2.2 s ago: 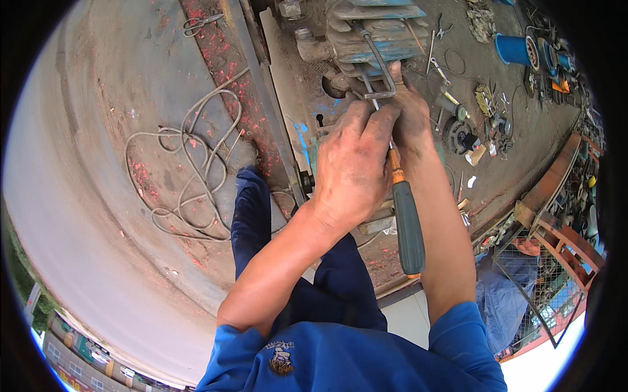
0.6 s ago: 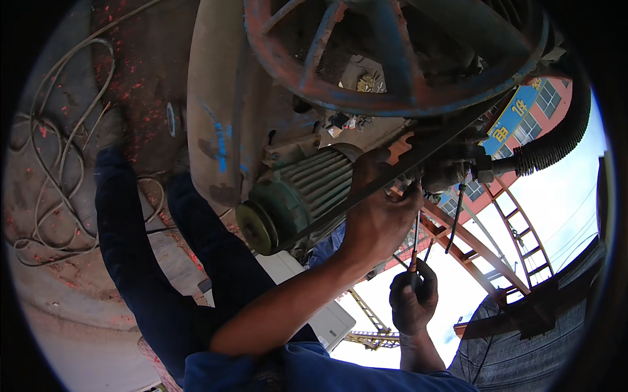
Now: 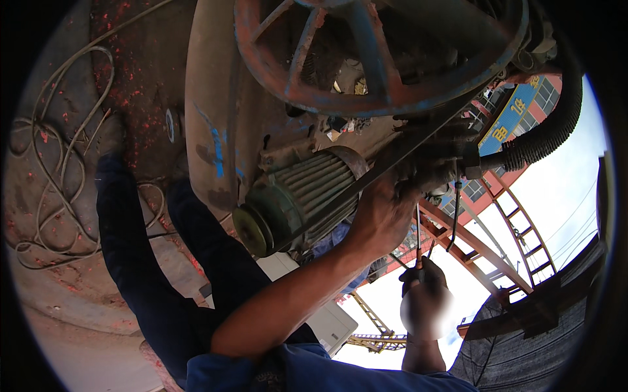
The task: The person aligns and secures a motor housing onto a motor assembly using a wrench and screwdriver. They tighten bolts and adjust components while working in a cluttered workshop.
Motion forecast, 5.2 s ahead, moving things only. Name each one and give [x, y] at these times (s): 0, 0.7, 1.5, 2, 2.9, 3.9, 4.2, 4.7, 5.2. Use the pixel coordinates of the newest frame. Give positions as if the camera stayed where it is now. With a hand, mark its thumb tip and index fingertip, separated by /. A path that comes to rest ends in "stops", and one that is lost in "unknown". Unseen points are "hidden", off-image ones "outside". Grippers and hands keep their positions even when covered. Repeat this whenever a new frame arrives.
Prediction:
screwdriver with dark green and orange handle: [419, 263] [419, 261] [419, 257] [416, 257] [413, 252] [424, 254] [430, 254] [429, 253] [424, 249]
long dark hex key: [455, 216] [455, 216] [455, 216] [455, 216] [455, 216] [455, 216] [397, 154] [401, 132] [423, 153]
small silver hex key: hidden hidden hidden hidden hidden [406, 221] [406, 216] [414, 219] [403, 204]
left hand: [439, 175]/[422, 138] [433, 179]/[412, 150] [417, 182]/[409, 153] [420, 179]/[408, 150] [417, 182]/[411, 149] [419, 223]/[414, 213] [412, 211]/[409, 206] [414, 211]/[407, 202] [409, 197]/[406, 195]
right hand: [414, 279]/[418, 263] [412, 275]/[421, 261] [409, 274]/[420, 260] [412, 276]/[417, 264] [412, 274]/[416, 265] [435, 257]/[429, 244] [395, 185]/[386, 179] [411, 162]/[413, 165] [431, 181]/[424, 177]

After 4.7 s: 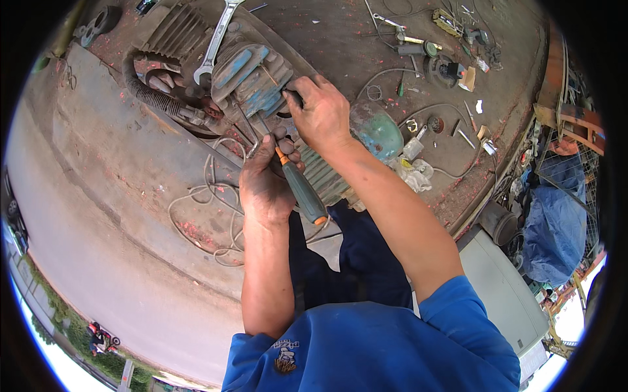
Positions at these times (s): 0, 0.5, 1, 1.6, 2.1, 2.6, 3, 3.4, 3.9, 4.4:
screwdriver with dark green and orange handle: [286, 164] [295, 159] hidden hidden hidden hidden hidden [301, 146] stops
long dark hex key: [278, 86] [291, 80] [251, 117] [272, 93] [266, 118] [268, 102] [279, 93] [286, 90] [281, 91] [295, 87]
small silver hex key: [251, 147] [266, 138] hidden hidden hidden hidden hidden hidden hidden hidden
left hand: [264, 138]/[281, 131] [269, 130]/[283, 125] [268, 126]/[281, 119] [259, 95]/[265, 99] [269, 85]/[277, 85] [260, 80]/[274, 77] [264, 81]/[277, 77] stops
right hand: [289, 96]/[300, 92] [300, 92]/[312, 90] [272, 148]/[266, 132] [265, 109]/[280, 105] [257, 129]/[282, 127] [273, 113]/[292, 105] [273, 124]/[289, 121] [287, 107]/[302, 106] [281, 110]/[299, 123] [296, 98]/[318, 107]

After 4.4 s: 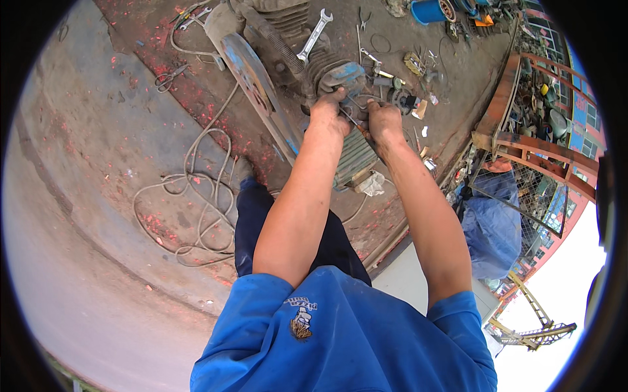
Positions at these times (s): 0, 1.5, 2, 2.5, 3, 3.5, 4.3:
long dark hex key: [365, 96] [346, 103] [345, 101] hidden hidden hidden [339, 95]
left hand: [343, 88]/[343, 86] [330, 88]/[335, 88] [323, 88]/[331, 90] [306, 90]/[307, 91] [303, 88]/[310, 89] [316, 88]/[326, 88] [315, 94]/[323, 94]
right hand: [365, 102]/[368, 111] [350, 103]/[351, 114] [354, 102]/[354, 110] [347, 117]/[345, 118] [343, 116]/[341, 110] [347, 120]/[346, 115] [350, 110]/[354, 108]

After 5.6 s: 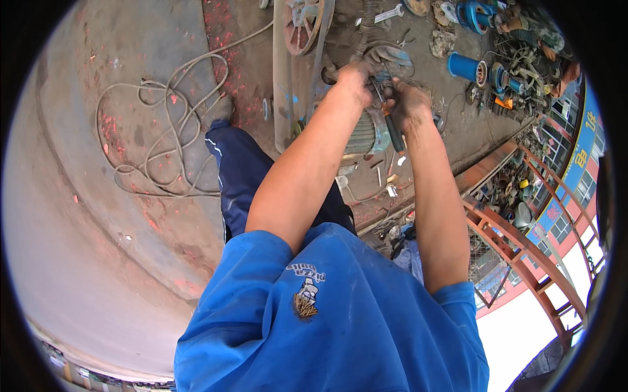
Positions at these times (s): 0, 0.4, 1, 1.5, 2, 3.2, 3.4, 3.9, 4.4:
long dark hex key: [389, 74] [390, 74] [387, 83] [388, 77] [389, 75] [386, 75] [388, 75] [385, 74] [376, 81]
left hand: [376, 67]/[375, 61] [373, 67]/[373, 63] [367, 67]/[373, 63] [367, 67]/[368, 61] [372, 68]/[372, 62] [363, 66]/[371, 65] stops
right hand: [393, 78]/[389, 83] [398, 80]/[398, 83] [387, 85]/[399, 81] [389, 85]/[398, 80] [398, 78]/[399, 76] [389, 85]/[397, 80] [390, 79]/[390, 78] [394, 82]/[395, 82] [383, 82]/[393, 77]

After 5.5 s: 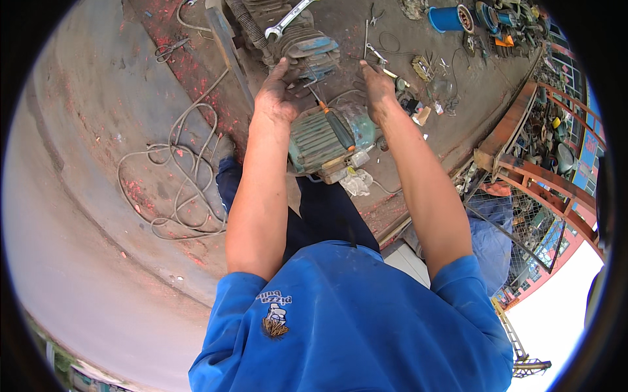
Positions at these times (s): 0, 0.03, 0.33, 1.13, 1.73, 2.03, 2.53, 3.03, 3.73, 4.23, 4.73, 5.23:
left hand: [285, 62]/[300, 68] [284, 60]/[301, 68] [276, 64]/[291, 67] [280, 65]/[289, 66] [276, 63]/[287, 66] [280, 63]/[292, 63] [277, 63]/[290, 65] [278, 62]/[290, 69] [283, 63]/[298, 72] [278, 62]/[292, 66] [283, 62]/[294, 66] [288, 61]/[299, 64]
right hand: [360, 63]/[359, 64] [359, 63]/[357, 64] [331, 60]/[330, 52] [323, 64]/[328, 66] [309, 93]/[324, 83] [300, 73]/[308, 73] [302, 87]/[311, 76] [311, 81]/[317, 75] [307, 75]/[298, 79] [306, 84]/[318, 77] [320, 88]/[320, 77] [314, 77]/[325, 79]

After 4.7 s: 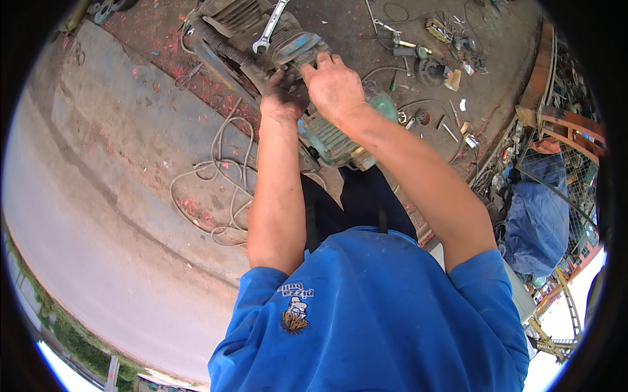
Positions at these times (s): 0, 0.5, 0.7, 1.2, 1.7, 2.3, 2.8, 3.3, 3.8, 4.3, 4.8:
screwdriver with dark green and orange handle: [340, 123] [340, 123] [340, 123] [340, 123] [340, 123] [340, 123] [325, 111] [335, 108] stops
left hand: [280, 69]/[293, 69] [286, 66]/[296, 66] [291, 66]/[299, 67] [291, 68]/[302, 73] [282, 74]/[294, 77] [289, 83]/[299, 78] [297, 88]/[296, 86] [317, 58]/[313, 48] [306, 70]/[310, 61] [322, 77]/[332, 65] [324, 75]/[329, 69]
right hand: [316, 84]/[314, 74] [309, 75]/[321, 73] [301, 80]/[311, 70] [319, 66]/[321, 69] [309, 80]/[316, 75] [303, 86]/[303, 82] [348, 87]/[353, 86] [339, 87]/[346, 85] [342, 80]/[350, 81] [335, 80]/[338, 82] [335, 83]/[342, 85]

